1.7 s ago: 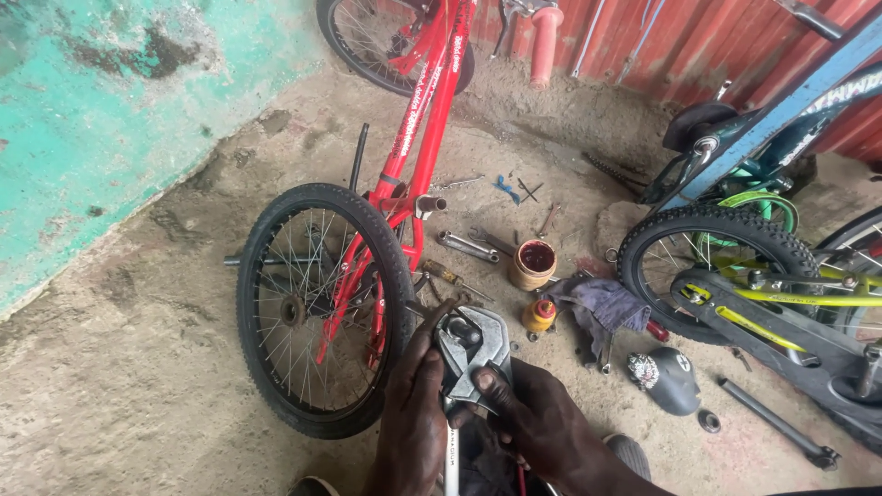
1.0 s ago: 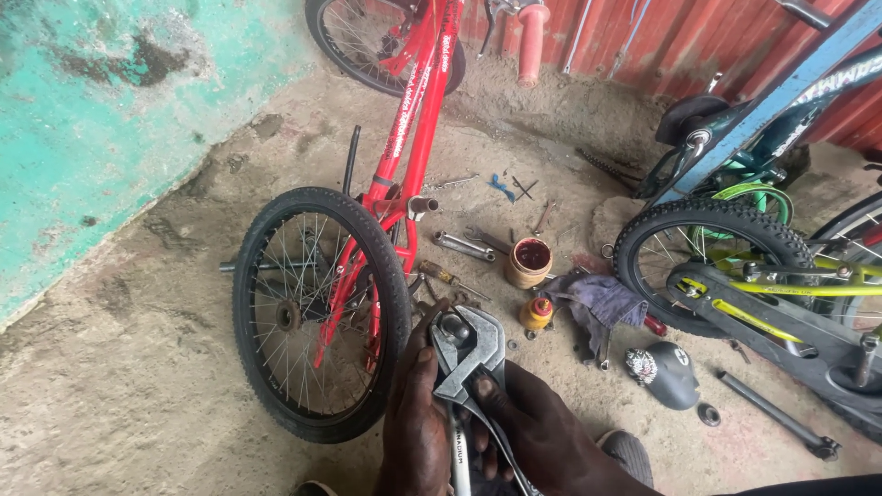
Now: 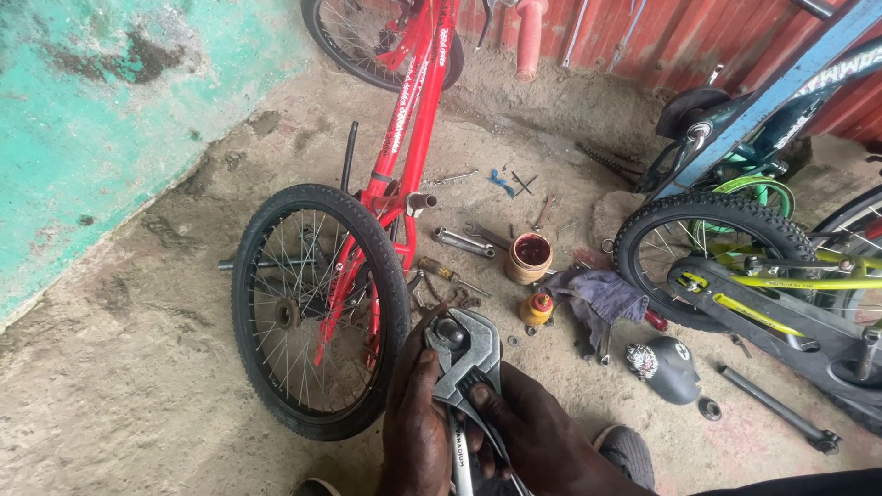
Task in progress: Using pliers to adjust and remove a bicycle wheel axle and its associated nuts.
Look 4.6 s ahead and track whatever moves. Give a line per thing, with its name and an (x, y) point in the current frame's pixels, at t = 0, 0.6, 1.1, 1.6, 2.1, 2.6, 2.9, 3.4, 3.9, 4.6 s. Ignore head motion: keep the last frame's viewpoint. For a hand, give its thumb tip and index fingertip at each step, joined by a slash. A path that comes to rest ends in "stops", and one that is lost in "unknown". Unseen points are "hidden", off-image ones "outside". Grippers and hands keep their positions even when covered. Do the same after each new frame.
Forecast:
left hand: (431, 360)/(448, 305) (423, 358)/(446, 312) (423, 358)/(445, 317) (426, 366)/(446, 328) (418, 365)/(447, 333) (424, 367)/(444, 330) (423, 365)/(442, 326) (418, 365)/(440, 331) (414, 359)/(444, 325) (415, 352)/(449, 345)

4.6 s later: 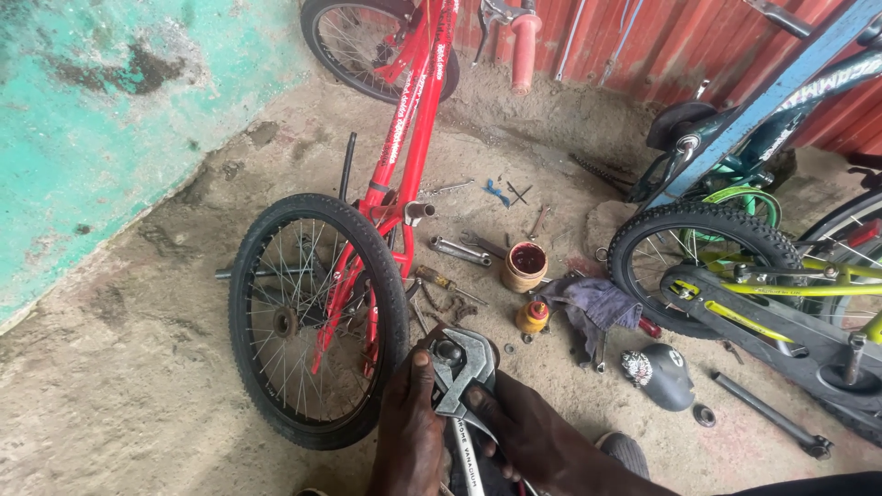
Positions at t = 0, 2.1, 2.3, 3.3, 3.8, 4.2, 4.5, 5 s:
silver adjustable pliers: (464, 380) (458, 413) (478, 426) (476, 406) (474, 402) (459, 401) stops
dark metal axle with nuts: (448, 353) (424, 413) (432, 441) (427, 407) (432, 401) (416, 401) (418, 403) (416, 409)
right hand: (475, 388)/(459, 401) (469, 397)/(489, 430) (490, 426)/(509, 448) (503, 439)/(527, 450) (494, 434)/(519, 446) (482, 436)/(508, 446) (482, 434)/(507, 444) (486, 430)/(511, 441)

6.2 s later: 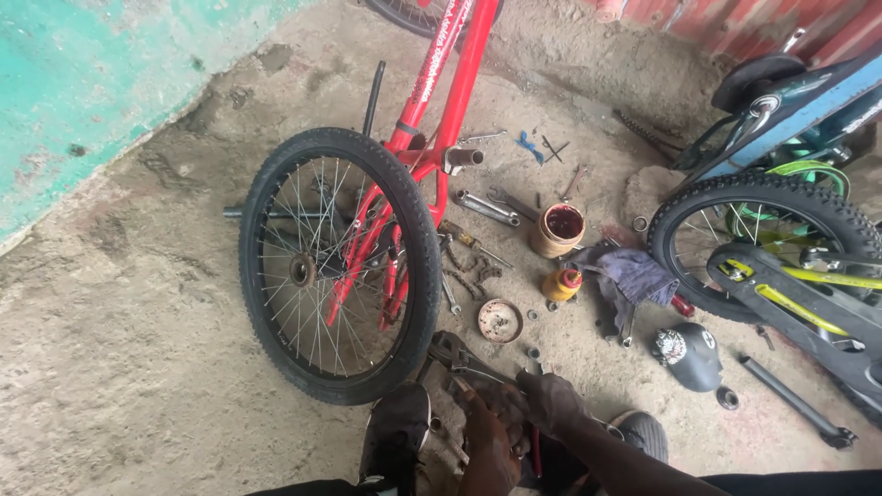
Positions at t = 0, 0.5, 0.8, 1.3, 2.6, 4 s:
silver adjustable pliers: (473, 368) (474, 367) (479, 370) (476, 363) (482, 370) (475, 386)
right hand: (507, 389)/(526, 398) (506, 387)/(524, 399) (507, 391)/(526, 401) (514, 394)/(528, 400) (520, 399)/(542, 422) (503, 422)/(490, 403)

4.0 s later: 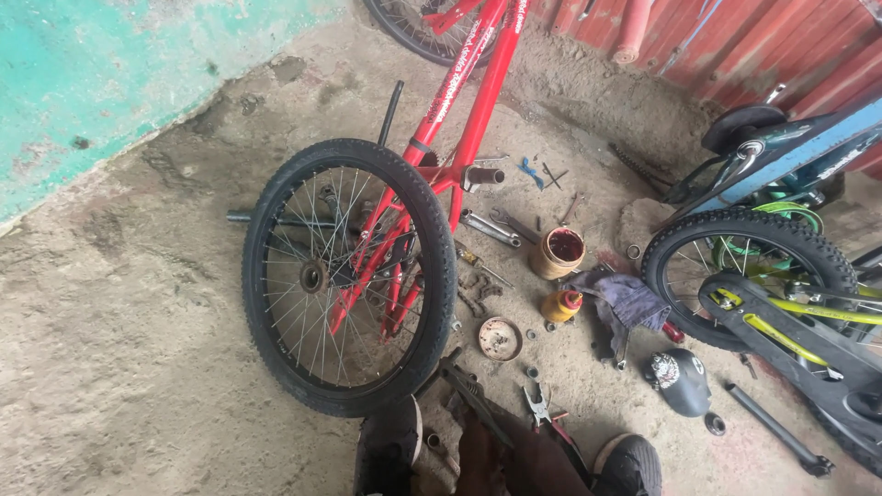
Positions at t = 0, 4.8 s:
dark metal axle with nuts: (444, 366) (456, 380)
right hand: (506, 443)/(491, 423) (546, 445)/(548, 444)

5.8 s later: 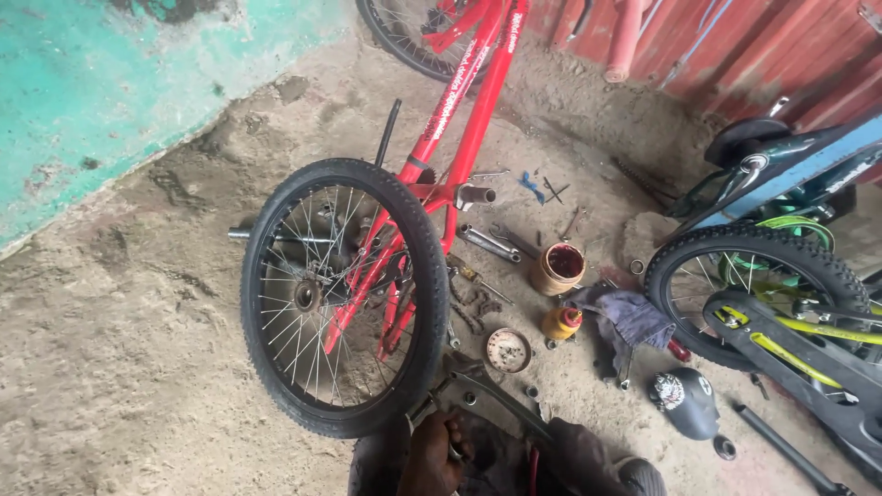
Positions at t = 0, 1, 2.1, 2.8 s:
silver adjustable pliers: (499, 394) (471, 376) (478, 387) (471, 358)
metal socket wrench: (455, 451) (443, 455) (458, 435) (457, 426)
left hand: (450, 416)/(452, 418) (444, 412)/(457, 424) (454, 422)/(457, 411) (448, 407)/(454, 399)
right hand: (536, 440)/(549, 444) (444, 413)/(438, 399) (512, 422)/(521, 394) (487, 393)/(494, 379)

